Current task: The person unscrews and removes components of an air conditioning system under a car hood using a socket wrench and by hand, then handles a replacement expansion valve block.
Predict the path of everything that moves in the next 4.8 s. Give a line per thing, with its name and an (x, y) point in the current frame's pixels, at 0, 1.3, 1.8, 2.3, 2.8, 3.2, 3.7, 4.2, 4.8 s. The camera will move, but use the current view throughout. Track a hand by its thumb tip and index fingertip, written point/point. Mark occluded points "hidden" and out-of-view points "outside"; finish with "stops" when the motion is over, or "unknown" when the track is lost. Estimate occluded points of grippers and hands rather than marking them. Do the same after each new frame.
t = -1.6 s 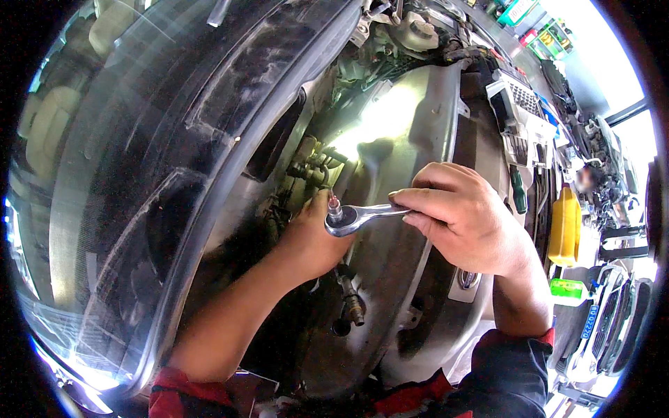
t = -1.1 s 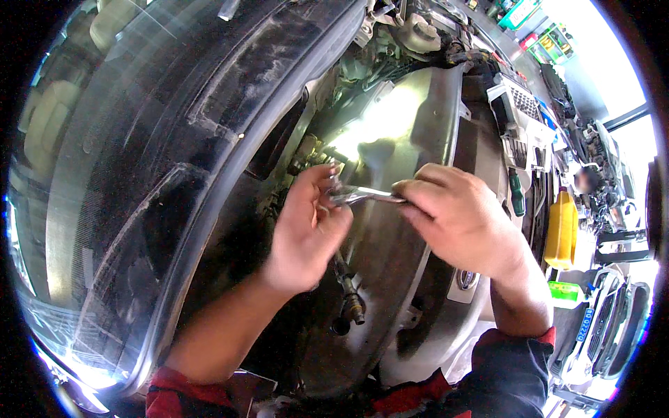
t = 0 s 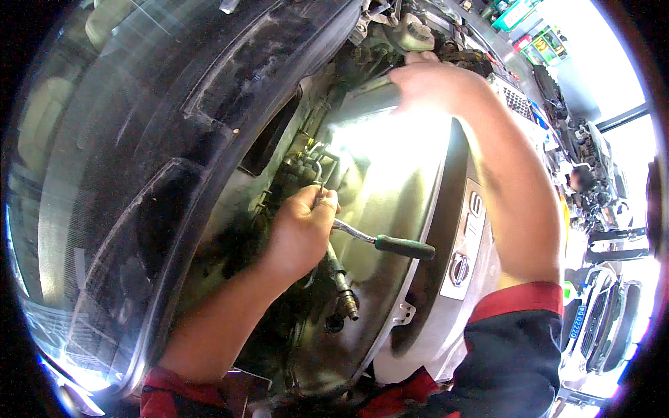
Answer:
ratchet wrench with green handle: (374, 241) (378, 246) (380, 247) (384, 248) (383, 248) (383, 248) (373, 237) (311, 246) (306, 228)
LED work light bar: (382, 117) (400, 47) (385, 95) (437, 56) (421, 41) (412, 41) (414, 57) stops
chrome bit socket: hidden hidden hidden hidden hidden hidden (324, 189) (321, 178) (316, 164)
left hand: (332, 194)/(335, 211) (331, 205)/(337, 217) (338, 203)/(338, 218) (349, 211)/(342, 206) (341, 204)/(340, 220) (343, 204)/(341, 219) (333, 190)/(336, 199) (303, 169)/(331, 191) (309, 169)/(308, 168)
right hand: (403, 124)/(401, 92) (437, 82)/(465, 55) (397, 136)/(417, 98) (466, 99)/(469, 87) (427, 66)/(451, 53) (417, 74)/(442, 53) (344, 205)/(358, 203) (326, 180)/(318, 165) (326, 171)/(313, 154)

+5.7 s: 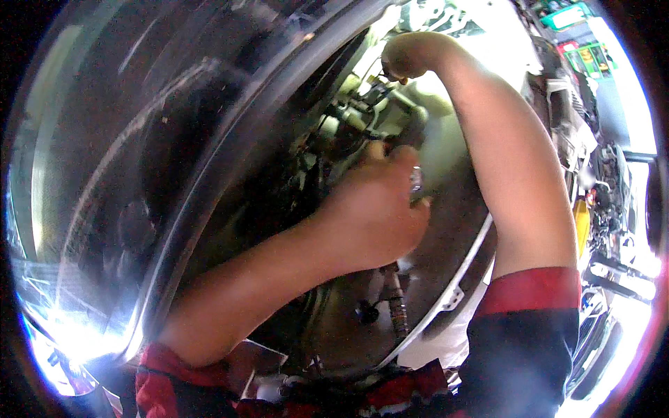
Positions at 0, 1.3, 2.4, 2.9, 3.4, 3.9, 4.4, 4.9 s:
left hand: (418, 201)/(407, 170) (432, 200)/(416, 174) (430, 201)/(411, 176) (434, 203)/(415, 179) (431, 202)/(413, 177) (432, 202)/(412, 176) (434, 202)/(414, 176) (438, 200)/(416, 178)
right hand: (408, 72)/(408, 73) (368, 82)/(369, 88) (403, 80)/(387, 79) (401, 81)/(392, 85) (411, 85)/(385, 79) (399, 77)/(387, 81) (398, 77)/(381, 79) (422, 82)/(397, 79)

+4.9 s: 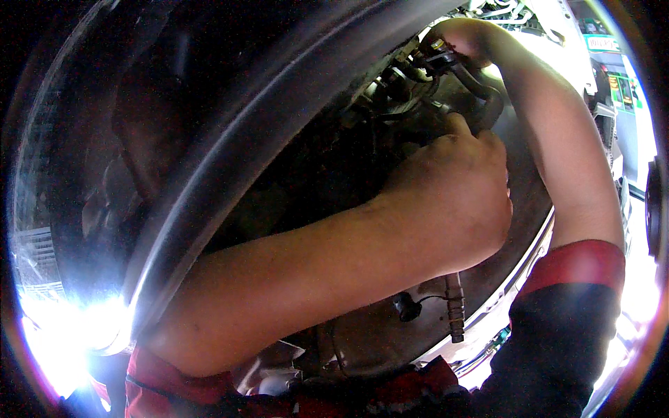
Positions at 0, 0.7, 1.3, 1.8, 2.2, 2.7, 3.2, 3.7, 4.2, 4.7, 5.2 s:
right hand: (467, 63)/(441, 53) (452, 58)/(435, 48) (458, 69)/(426, 52) (441, 53)/(420, 49) (442, 58)/(425, 52) (454, 53)/(437, 47) (444, 50)/(426, 48) (453, 48)/(443, 43) (441, 49)/(438, 56) (454, 54)/(441, 53) (444, 52)/(437, 51)

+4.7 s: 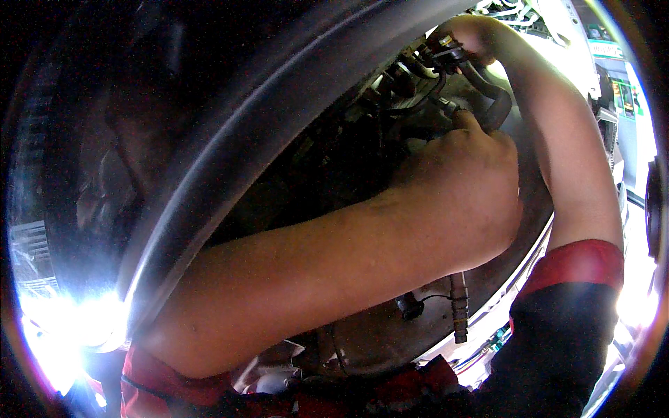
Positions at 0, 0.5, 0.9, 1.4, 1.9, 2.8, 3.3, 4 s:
right hand: (460, 53)/(447, 52) (450, 51)/(443, 50) (451, 48)/(442, 50) (445, 51)/(443, 56) (447, 52)/(448, 57) (439, 50)/(440, 60) (448, 53)/(449, 56) (451, 53)/(445, 52)

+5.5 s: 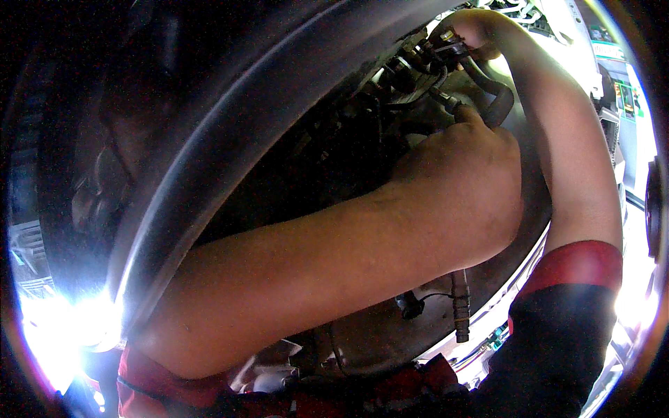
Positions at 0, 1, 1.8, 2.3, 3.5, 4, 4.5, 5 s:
ratchet wrench with green handle: hidden hidden hidden (457, 132) (479, 210) (478, 169) (472, 179) (479, 174)
chrome bit socket: hidden hidden hidden (551, 173) hidden hidden (547, 226) (541, 202)
small metal bolt: hidden hidden hidden (547, 148) (527, 194) (514, 165) (512, 172) (512, 176)
left hand: (489, 194)/(476, 160) (491, 192)/(477, 162) (490, 192)/(469, 168) (476, 146)/(465, 131) (481, 217)/(539, 164) (496, 194)/(525, 146) (492, 199)/(521, 149) (502, 190)/(522, 153)
right hand: (459, 51)/(437, 45) (463, 49)/(459, 44) (480, 41)/(493, 51) (553, 182)/(556, 183) (523, 214)/(541, 218) (517, 231)/(547, 223) (529, 228)/(569, 214) (520, 236)/(558, 211)

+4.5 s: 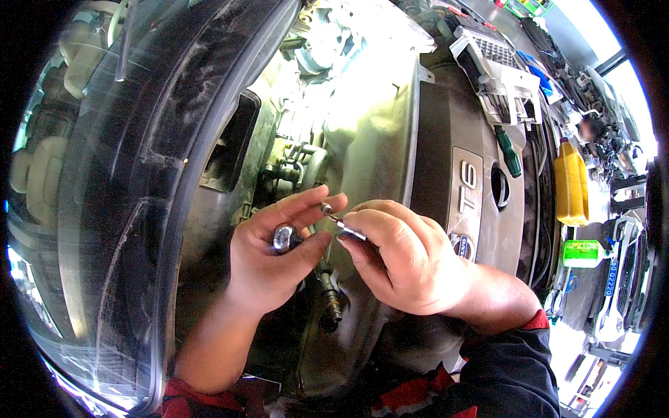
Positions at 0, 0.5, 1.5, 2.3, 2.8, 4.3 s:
ratchet wrench with green handle: (285, 239) (280, 236) (284, 235) (279, 241) (199, 398) (346, 273)
chrome bit socket: (350, 231) (336, 218) (343, 222) (351, 221) (380, 214) (359, 222)
small metal bolt: (327, 209) (322, 213) (326, 213) (317, 214) (245, 367) hidden
left hand: (323, 237)/(322, 189) (321, 228)/(318, 193) (320, 228)/(317, 204) (313, 225)/(309, 204) (226, 383)/(227, 345) (366, 279)/(340, 247)
right hand: (349, 240)/(351, 210) (354, 249)/(347, 214) (350, 247)/(355, 217) (354, 238)/(367, 215) (379, 221)/(383, 204) (365, 225)/(346, 221)

